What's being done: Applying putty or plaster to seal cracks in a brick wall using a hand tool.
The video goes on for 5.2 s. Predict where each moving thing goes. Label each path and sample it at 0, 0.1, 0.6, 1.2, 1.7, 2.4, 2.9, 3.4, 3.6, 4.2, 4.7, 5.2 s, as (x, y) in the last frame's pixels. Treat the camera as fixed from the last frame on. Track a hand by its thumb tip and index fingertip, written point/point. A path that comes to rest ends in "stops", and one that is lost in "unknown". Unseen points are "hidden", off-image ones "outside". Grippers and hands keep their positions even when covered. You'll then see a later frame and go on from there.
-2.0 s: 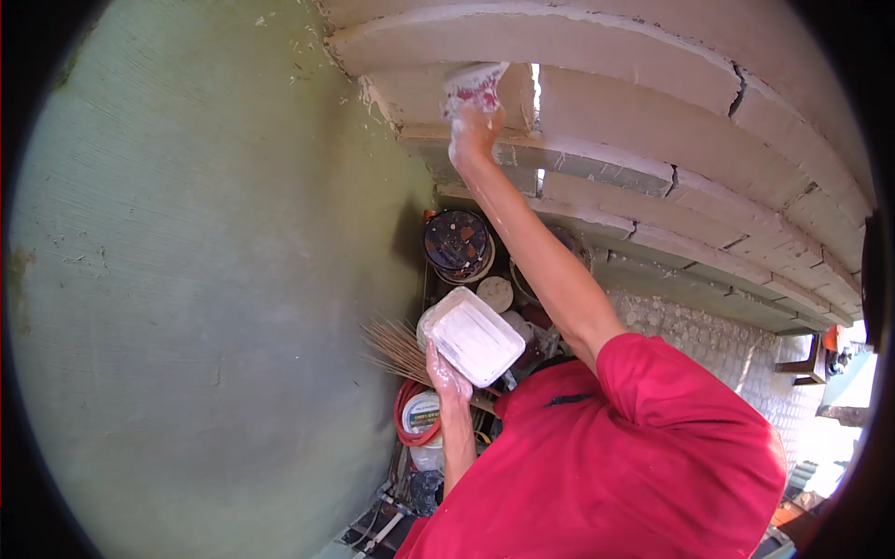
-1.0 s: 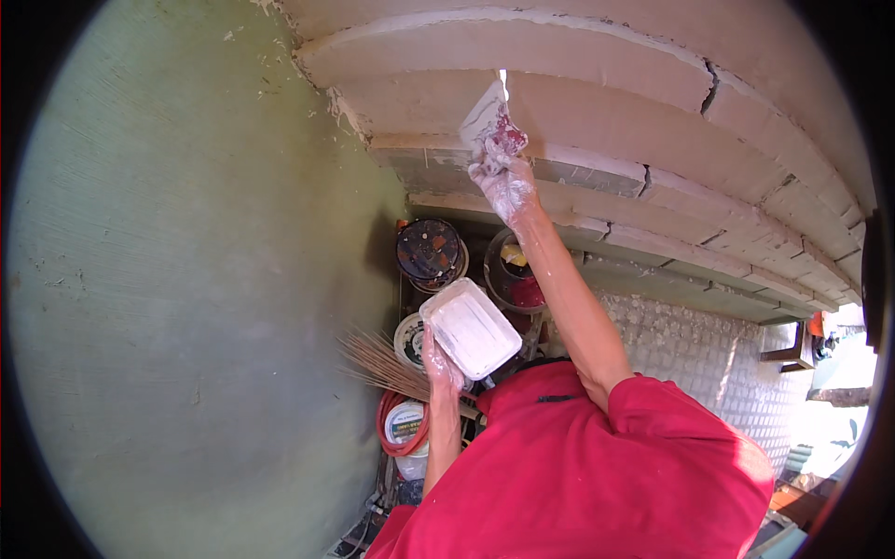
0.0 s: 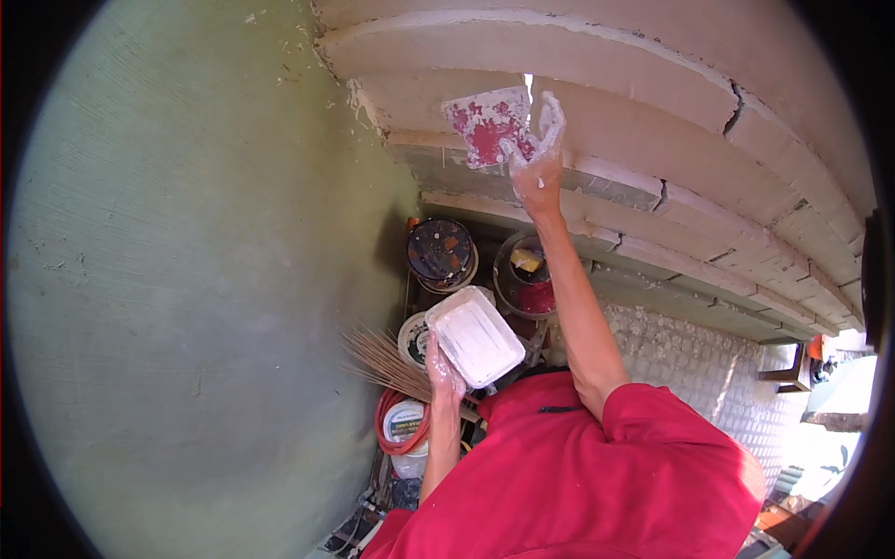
red putty scraper: (488, 124) (494, 119) (489, 93) (479, 116) (490, 163) (487, 166) (487, 115) (477, 150) (462, 103) (445, 112) (449, 101) (447, 109)
right hand: (512, 143)/(547, 102) (514, 138)/(564, 101) (501, 107)/(511, 94) (507, 138)/(506, 127) (505, 168)/(506, 164) (502, 174)/(500, 171) (510, 109)/(505, 109) (493, 139)/(495, 136) (487, 95)/(485, 93) (468, 119)/(473, 122) (467, 119)/(474, 117) (455, 127)/(465, 130)

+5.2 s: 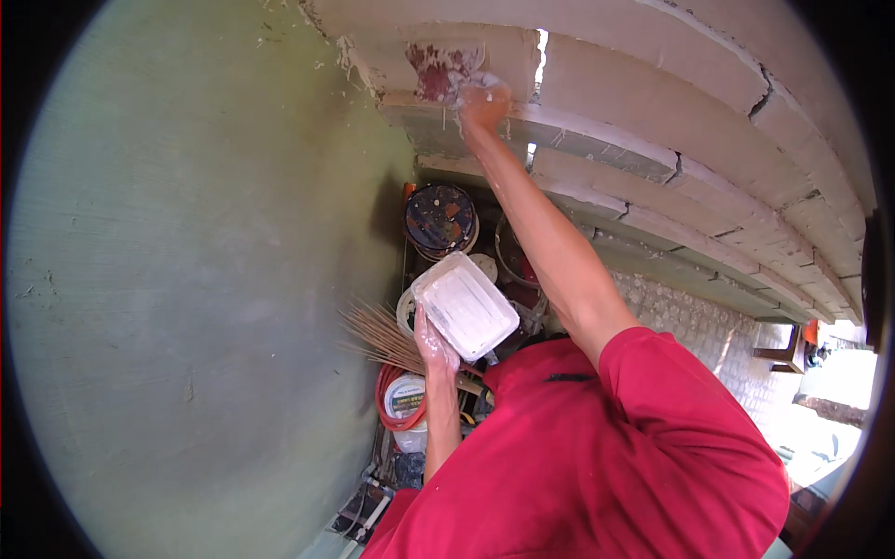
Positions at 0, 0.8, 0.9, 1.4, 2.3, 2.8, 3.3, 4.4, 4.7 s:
white plastic putty tub: (466, 307) (466, 308) (466, 308) (468, 312) (471, 319) (499, 316) (524, 320) (454, 347) (452, 346)
red putty scraper: (443, 71) (449, 74) (431, 70) (415, 77) (421, 44) (538, 144) (545, 137) (435, 83) (512, 89)
right hand: (452, 90)/(463, 93) (463, 79)/(460, 58) (440, 68)/(431, 57) (425, 90)/(415, 88) (427, 66)/(402, 55) (574, 173)/(547, 133) (565, 154)/(536, 160) (436, 117)/(438, 79) (484, 119)/(499, 86)

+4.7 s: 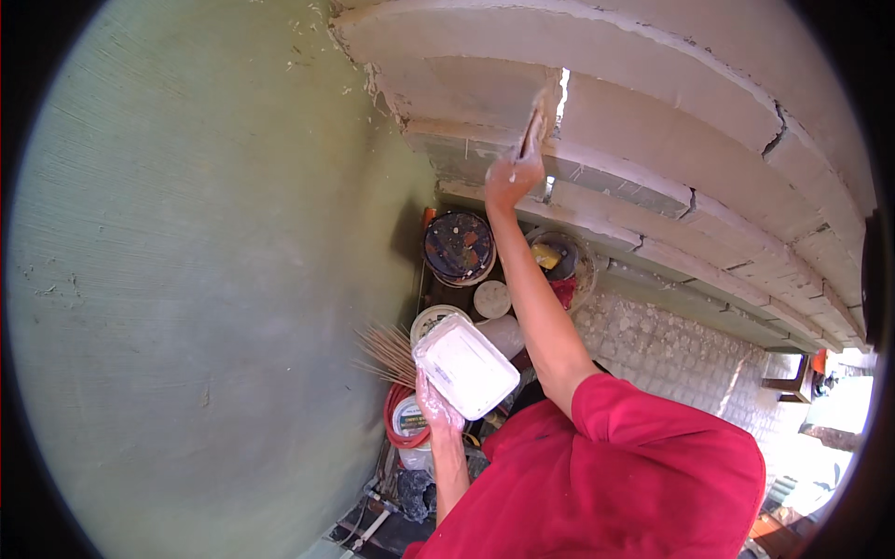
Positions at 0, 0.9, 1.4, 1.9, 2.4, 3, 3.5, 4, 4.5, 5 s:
white plastic putty tub: (463, 371) (456, 368) (453, 373) (450, 375) hidden hidden hidden (448, 376) (470, 354) (563, 313)
red putty scraper: (536, 123) (471, 107) (410, 92) (433, 110) (424, 107) (436, 105) (464, 122) (465, 107) (499, 213) (619, 281)
right hand: (508, 151)/(524, 119) (465, 133)/(485, 86) (420, 125)/(429, 82) (428, 151)/(434, 115) (423, 136)/(433, 99) (441, 135)/(443, 95) (465, 151)/(466, 126) (456, 132)/(467, 106) (505, 223)/(499, 209) (632, 294)/(626, 281)

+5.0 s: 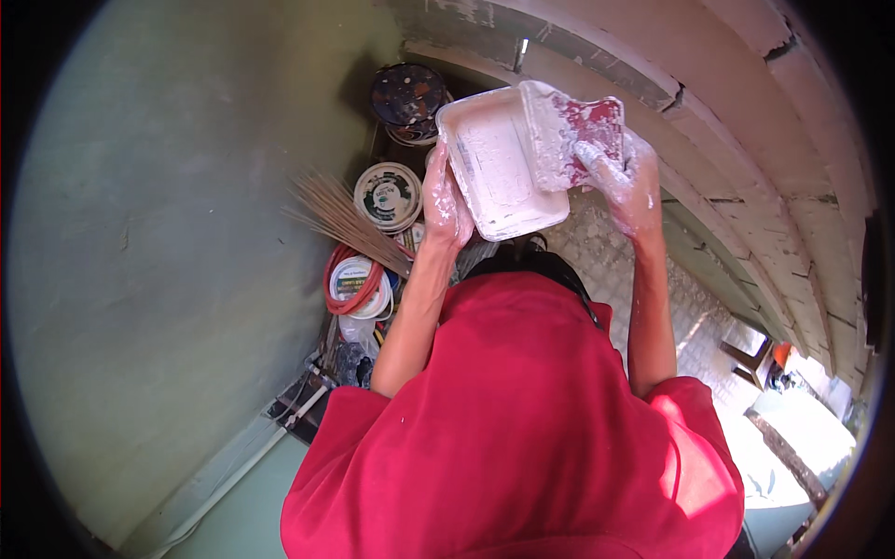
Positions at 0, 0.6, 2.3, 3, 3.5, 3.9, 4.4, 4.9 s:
white plastic putty tub: (501, 164) (578, 172) (510, 159) (427, 176) (403, 183) (410, 174) (399, 183) (389, 192)
red putty scraper: (571, 136) (636, 197) (585, 84) outside outside outside (467, 3) outside
left hand: (438, 142)/(468, 122) (540, 141)/(555, 140) (455, 151)/(482, 132) (372, 178)/(397, 158) (352, 188)/(375, 169) (358, 178)/(382, 157) unknown
right hand: (583, 151)/(580, 140) (638, 217)/(640, 202) (592, 108)/(581, 90) (494, 10)/(494, 10) outside outside outside outside

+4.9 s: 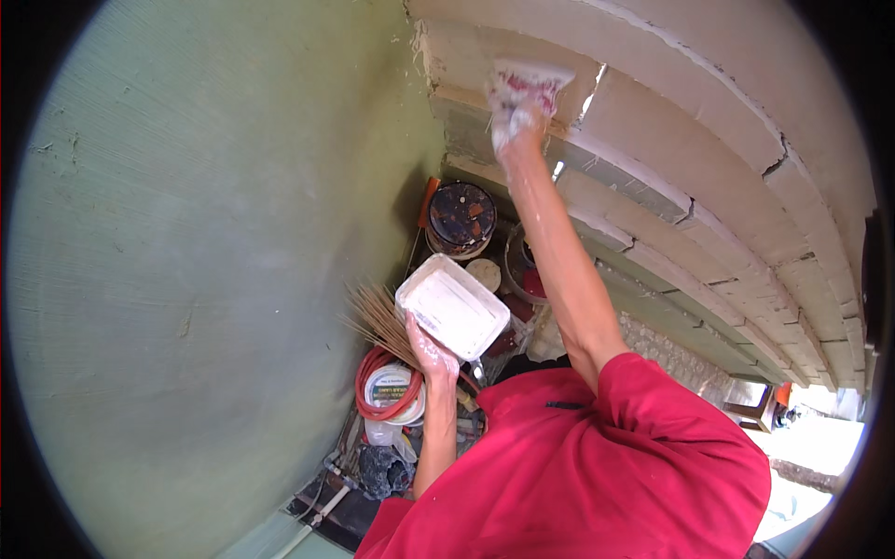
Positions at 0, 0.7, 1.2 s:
red putty scraper: (529, 87) (532, 119) (515, 116)

